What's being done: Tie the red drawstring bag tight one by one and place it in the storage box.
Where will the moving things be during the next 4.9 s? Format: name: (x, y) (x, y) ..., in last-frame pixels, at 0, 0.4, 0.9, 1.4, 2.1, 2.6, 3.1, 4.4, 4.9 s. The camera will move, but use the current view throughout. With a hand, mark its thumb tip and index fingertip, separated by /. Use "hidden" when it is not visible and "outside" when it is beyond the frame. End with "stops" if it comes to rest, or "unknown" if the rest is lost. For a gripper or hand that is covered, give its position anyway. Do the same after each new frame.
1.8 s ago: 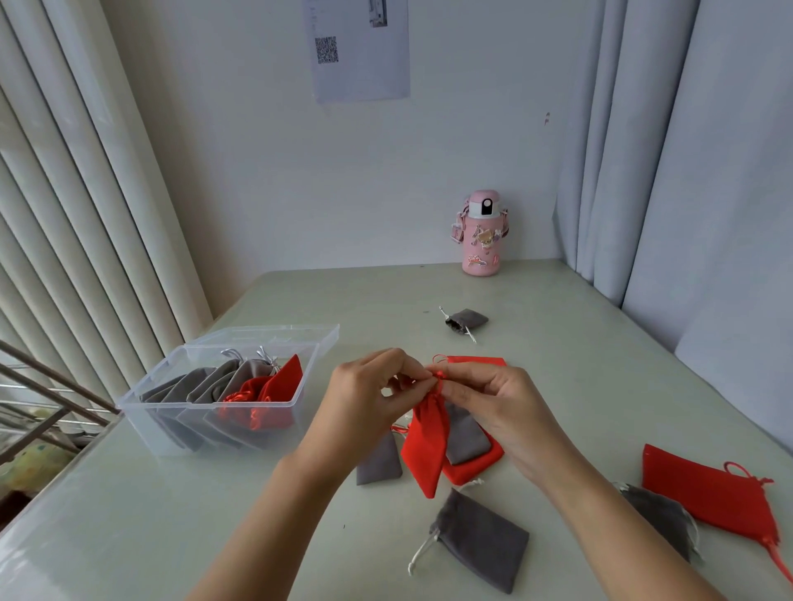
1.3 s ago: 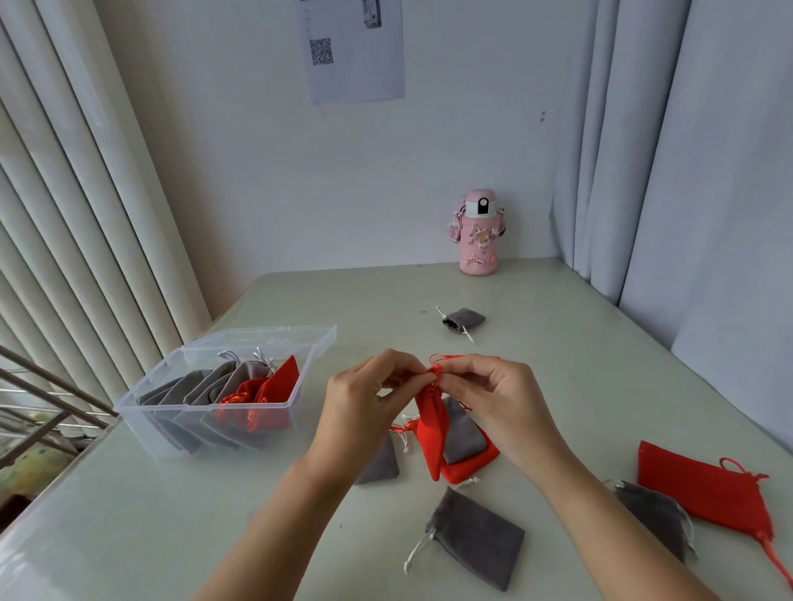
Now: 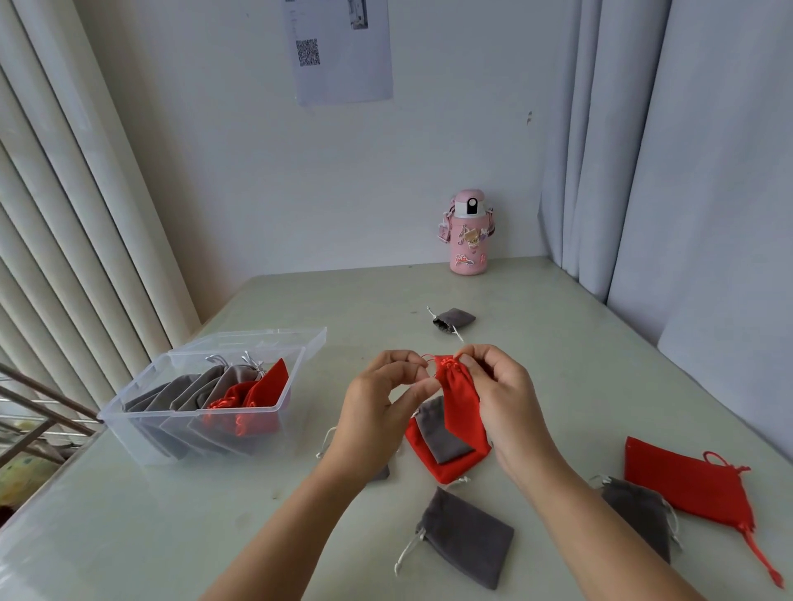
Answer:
red drawstring pouch: (461, 403) (453, 406) (440, 389) (300, 345) (269, 390) (276, 394) (276, 398) (289, 391) (289, 391)
red drawstring pouch: (446, 463) (446, 463) (446, 463) (446, 463) (446, 463) (446, 463) (431, 441) (451, 411) (443, 398)
grey drawstring pouch: (441, 432) (441, 432) (441, 432) (441, 432) (441, 432) (442, 433) (441, 429) (456, 380) (457, 387)
left hand: (436, 383)/(432, 394) (449, 393)/(438, 373) (412, 361)/(428, 394) (287, 341)/(281, 324) (251, 399)/(276, 395) (276, 411)/(290, 389) (280, 362)/(283, 384) (434, 386)/(454, 393) (424, 377)/(446, 381)
right hand: (462, 357)/(452, 359) (450, 355)/(445, 358) (441, 358)/(434, 363) (419, 388)/(411, 358) (425, 398)/(416, 379) (424, 421)/(414, 401) (425, 447)/(427, 430) (444, 398)/(447, 372) (455, 375)/(445, 357)

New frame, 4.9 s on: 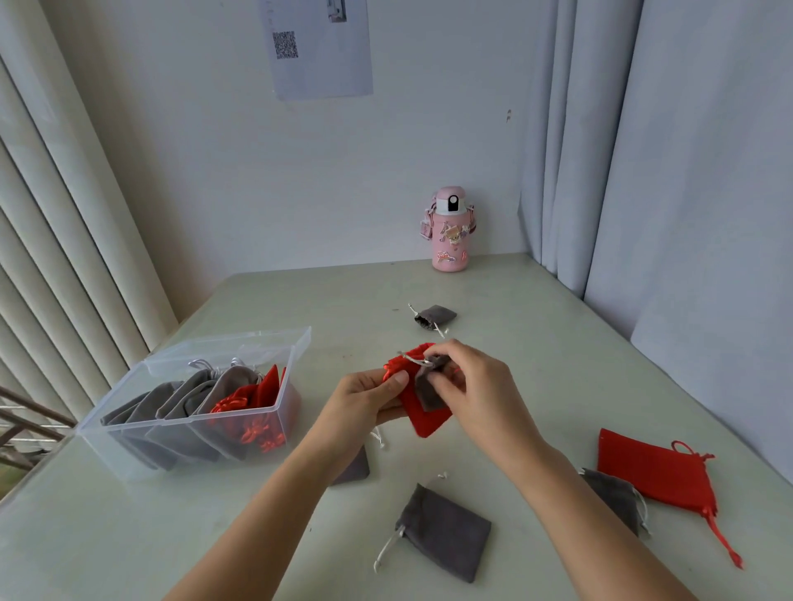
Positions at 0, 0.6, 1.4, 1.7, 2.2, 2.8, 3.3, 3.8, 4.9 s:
red drawstring pouch: (416, 397) (428, 395) (418, 376) (445, 365) (410, 408) (411, 447) (415, 451) (430, 426) (408, 442)
grey drawstring pouch: (430, 385) (470, 434) stops
left hand: (404, 375)/(425, 378) (407, 380)/(411, 373) (349, 345)/(361, 365) (368, 351)/(379, 373) (355, 355)/(356, 378) (413, 384)/(423, 390) (426, 387)/(420, 405) (401, 379)/(408, 379) (398, 380)/(399, 376)
right hand: (434, 372)/(424, 355) (429, 348)/(419, 372) (478, 332)/(477, 339) (509, 327)/(509, 329) (457, 338)/(433, 335) (406, 387)/(393, 367) (415, 361)/(402, 355) (412, 380)/(410, 371) (405, 385)/(406, 393)

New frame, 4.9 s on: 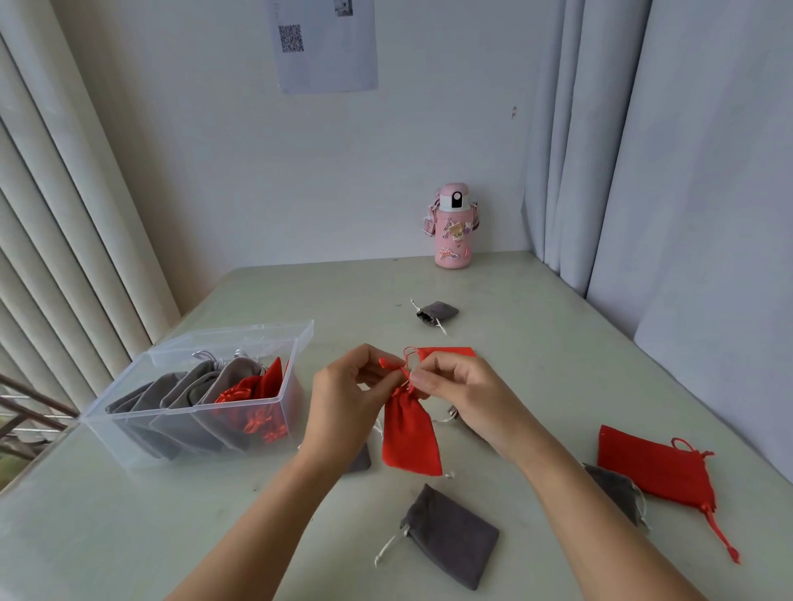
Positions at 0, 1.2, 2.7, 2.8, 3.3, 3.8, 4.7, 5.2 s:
red drawstring pouch: (410, 434) (442, 426) (403, 397) (408, 397) (411, 398) (426, 401) (429, 419) (436, 417)
left hand: (400, 373)/(402, 369) (419, 361)/(413, 385) (412, 372)/(402, 394) (401, 360)/(398, 384) (380, 342)/(399, 365) (403, 368)/(417, 367) (425, 382)/(429, 387) (420, 378)/(420, 399)
right hand: (407, 378)/(408, 385) (446, 334)/(458, 363) (416, 391)/(426, 398) (422, 380)/(420, 394) (420, 364)/(406, 369) (418, 363)/(406, 359) (417, 388)/(409, 377) (417, 389)/(418, 379)

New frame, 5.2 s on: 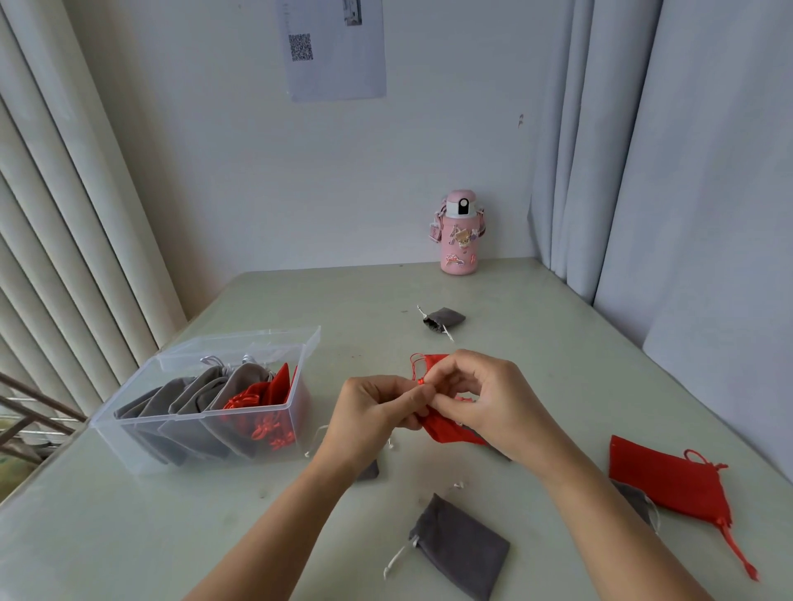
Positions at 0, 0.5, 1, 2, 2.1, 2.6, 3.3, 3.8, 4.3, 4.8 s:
red drawstring pouch: (446, 426) (439, 422) (436, 423) (416, 444) (418, 445) (422, 427) (423, 422) (429, 434) (438, 445) (434, 439)
left hand: (430, 387)/(429, 408) (416, 378)/(420, 391) (419, 376)/(423, 392) (419, 386)/(424, 387) (420, 394)/(423, 387) (417, 386)/(420, 381) (411, 372)/(415, 354) (424, 378)/(423, 366) (425, 386)/(426, 378) (428, 384)/(423, 375)
right hand: (427, 397)/(427, 387) (419, 387)/(420, 377) (418, 393)/(426, 389) (413, 391)/(421, 408) (415, 393)/(425, 409) (422, 380)/(420, 392) (422, 375)/(414, 361) (428, 382)/(416, 373) (428, 387)/(423, 387) (422, 387)/(423, 392)

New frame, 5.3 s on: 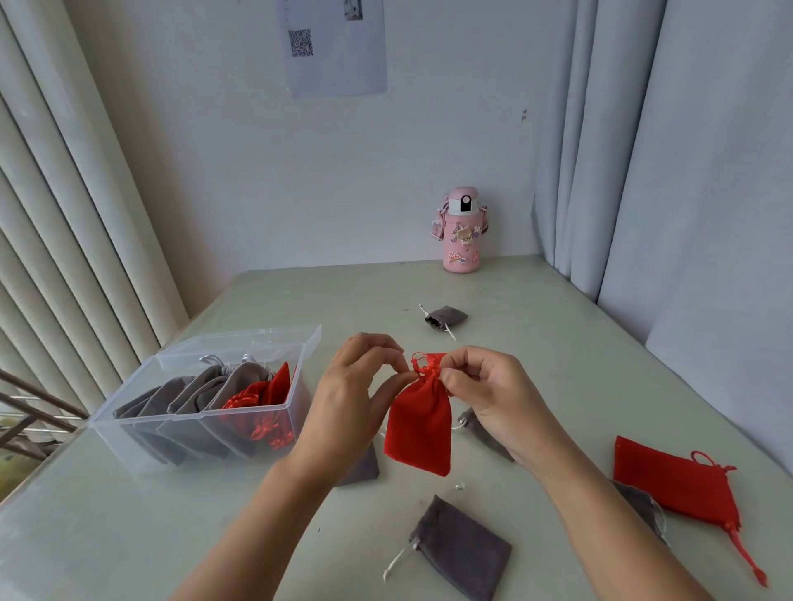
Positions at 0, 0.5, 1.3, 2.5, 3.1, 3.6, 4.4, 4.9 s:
red drawstring pouch: (420, 424) (434, 419) (449, 415) (417, 422) (416, 425) (423, 415) (429, 414) (432, 409)
left hand: (417, 370)/(405, 368) (420, 380)/(417, 365) (425, 377)/(422, 387) (387, 350)/(404, 368) (409, 373)/(424, 370) (424, 382)/(428, 376) (420, 368)/(428, 384) (421, 369)/(428, 381)
right hand: (437, 376)/(433, 377) (443, 370)/(435, 373) (436, 356)/(430, 368) (439, 370)/(426, 385) (413, 384)/(409, 371) (428, 377)/(417, 370) (414, 383)/(424, 371) (421, 387)/(433, 385)

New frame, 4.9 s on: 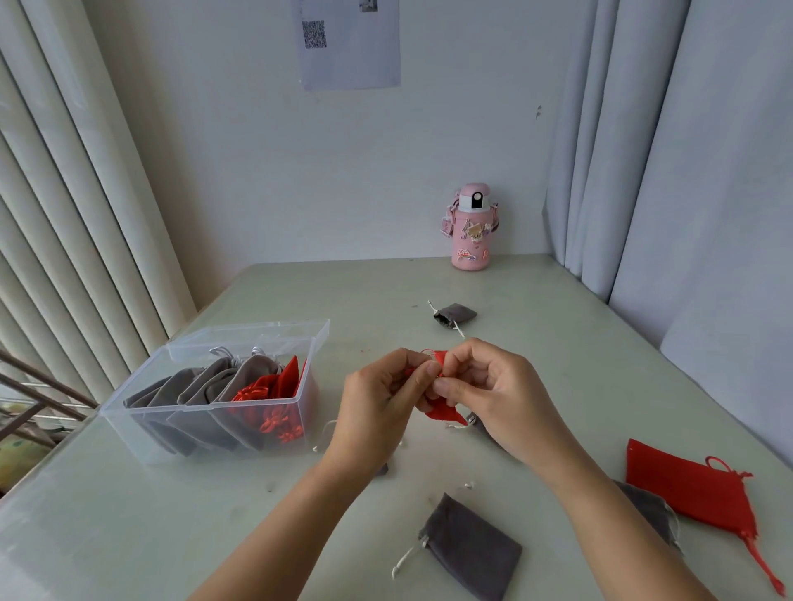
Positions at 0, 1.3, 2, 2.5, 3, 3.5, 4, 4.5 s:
red drawstring pouch: (444, 406) (422, 444) (435, 428) (436, 428) (435, 437) (425, 441) (432, 432) (417, 422)
left hand: (433, 366)/(440, 378) (427, 392)/(430, 384) (424, 388)/(418, 388) (432, 380)/(422, 379) (435, 384)/(424, 382) (440, 389)/(433, 386) (443, 382)/(428, 374) (416, 367)/(418, 372)
right hand: (434, 384)/(446, 383) (426, 391)/(433, 407) (430, 379)/(430, 388) (437, 383)/(425, 370) (439, 386)/(436, 375) (442, 391)/(438, 387) (433, 382)/(442, 380) (446, 389)/(448, 394)

